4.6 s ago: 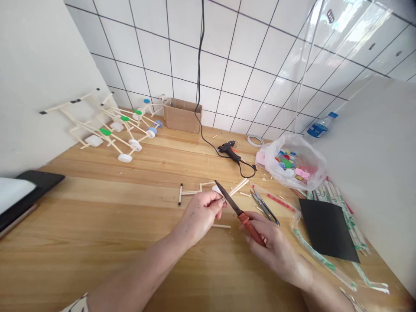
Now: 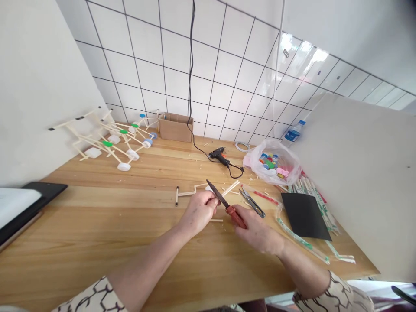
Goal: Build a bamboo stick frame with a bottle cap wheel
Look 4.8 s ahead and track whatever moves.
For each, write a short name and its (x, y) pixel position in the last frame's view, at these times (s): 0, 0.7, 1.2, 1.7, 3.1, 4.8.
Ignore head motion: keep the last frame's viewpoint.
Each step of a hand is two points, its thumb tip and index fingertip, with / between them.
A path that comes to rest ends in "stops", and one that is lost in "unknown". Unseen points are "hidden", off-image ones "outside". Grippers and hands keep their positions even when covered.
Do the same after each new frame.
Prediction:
left hand: (218, 200)/(215, 212) (223, 197)/(224, 206) unknown
right hand: (240, 229)/(235, 223) (243, 228)/(239, 223) (241, 228)/(242, 224) (239, 225)/(238, 221) (241, 226)/(235, 218) (244, 235)/(243, 226)

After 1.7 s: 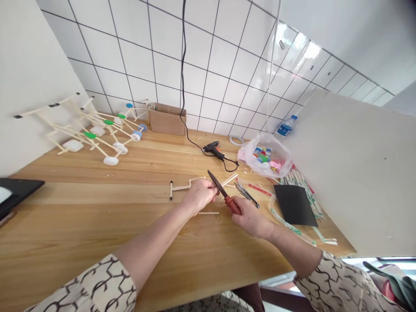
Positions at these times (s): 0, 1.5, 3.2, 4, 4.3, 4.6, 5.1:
left hand: (221, 188)/(219, 191) (221, 188)/(218, 195) (224, 193)/(220, 191) (218, 197)/(219, 203) stops
right hand: (236, 217)/(234, 212) (237, 217)/(231, 210) (240, 225)/(239, 217) (235, 224)/(236, 217) (239, 226)/(239, 218) stops

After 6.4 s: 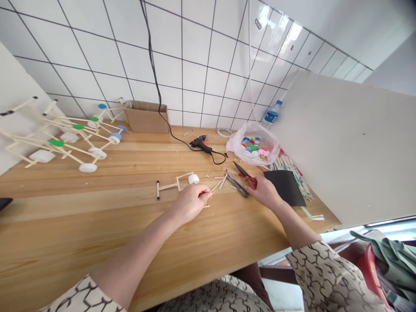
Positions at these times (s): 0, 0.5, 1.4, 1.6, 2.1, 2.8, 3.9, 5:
red-handled pliers: (249, 179) (238, 172) (245, 176) stops
long bamboo stick: (213, 189) (212, 190) hidden hidden hidden hidden (206, 196) hidden
short bamboo stick: (223, 182) (223, 182) hidden hidden (215, 178) stops
left hand: (210, 195)/(210, 203) (212, 192)/(212, 201) (201, 196)/(202, 206) (200, 198)/(202, 207) (201, 198)/(202, 206) (202, 198)/(204, 207) (201, 199)/(203, 201) (187, 198)/(194, 205)
right hand: (245, 187)/(251, 186) (237, 179)/(236, 178) (225, 186)/(217, 189) (222, 186)/(217, 189) (217, 181)/(216, 183) (216, 183)/(216, 187) stops

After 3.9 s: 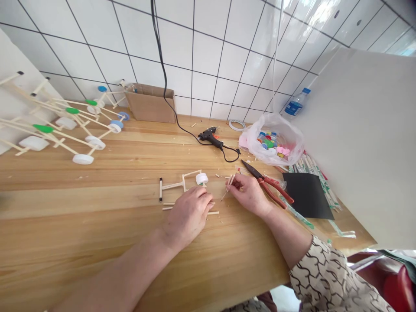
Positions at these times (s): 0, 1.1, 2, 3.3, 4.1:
left hand: (210, 202)/(212, 206) (194, 202)/(202, 210) (197, 203)/(203, 208) (205, 193)/(209, 199) (206, 195)/(209, 200)

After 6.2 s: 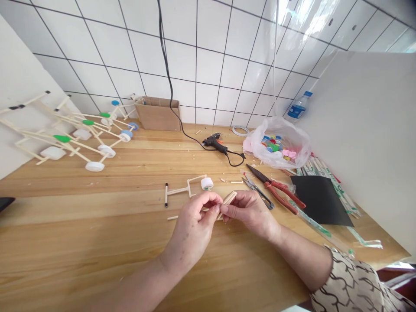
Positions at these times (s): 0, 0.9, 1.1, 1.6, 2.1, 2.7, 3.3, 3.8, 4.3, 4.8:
long bamboo stick: (222, 205) (217, 230) (216, 236) (215, 239) (213, 240) (212, 240) (212, 241) (215, 224) stops
short bamboo stick: (227, 202) (226, 214) (223, 220) (222, 224) (221, 224) (221, 223) (223, 222) (219, 211) (218, 209) (219, 206)
short bamboo stick: (229, 202) (227, 216) (225, 222) (224, 225) (223, 225) (223, 224) (225, 224) (238, 201) (237, 197) (235, 192)
left hand: (220, 205)/(224, 208) (228, 209)/(227, 207) (228, 207)/(229, 209) (226, 209)/(228, 213) (225, 211)/(227, 215) (223, 208)/(227, 212) (224, 208)/(226, 215) (220, 198)/(218, 204) (216, 193)/(215, 202) (219, 196)/(217, 204)
right hand: (219, 213)/(221, 213) (216, 223)/(223, 227) (213, 228)/(223, 231) (213, 231)/(225, 233) (213, 231)/(222, 233) (212, 230)/(224, 230) (212, 231)/(224, 231) (231, 204)/(239, 212) (229, 198)/(226, 202) (216, 222)/(217, 237)

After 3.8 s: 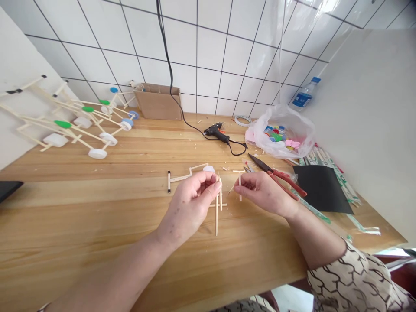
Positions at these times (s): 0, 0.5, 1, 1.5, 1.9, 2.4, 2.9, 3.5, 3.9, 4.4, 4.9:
metal thread snips: (250, 170) (250, 170) (250, 170) (250, 170) (250, 170) (255, 172) (256, 170) (238, 184) (233, 188) (234, 188) (250, 171)
long bamboo stick: (217, 208) (218, 206) (220, 207) (222, 208) (221, 203) (221, 186) (221, 186) (220, 184) (224, 188) (225, 190) (222, 186)
short bamboo stick: (221, 196) (220, 194) (221, 191) (224, 191) (223, 194) (223, 183) (224, 183) (223, 184) (226, 188) (227, 189) (225, 184)
short bamboo stick: (240, 187) (239, 183) (237, 177) stops
left hand: (223, 183)/(220, 189) (219, 179)/(218, 188) (221, 181)/(219, 189) (226, 183)/(226, 192) (225, 187)/(231, 196) (224, 184)/(226, 200) (225, 186)/(226, 202) (223, 185)/(223, 204) (225, 189)/(224, 209) (225, 190)/(225, 209) (224, 186)/(224, 205)
right hand: (233, 190)/(240, 198) (231, 185)/(228, 189) (218, 206)/(219, 220) (219, 206)/(221, 220) (228, 196)/(228, 203) (257, 175)/(260, 178) (250, 164)/(248, 174) (241, 186)/(237, 200) (239, 191)/(239, 206) (238, 193)/(243, 210) (250, 172)/(254, 183)

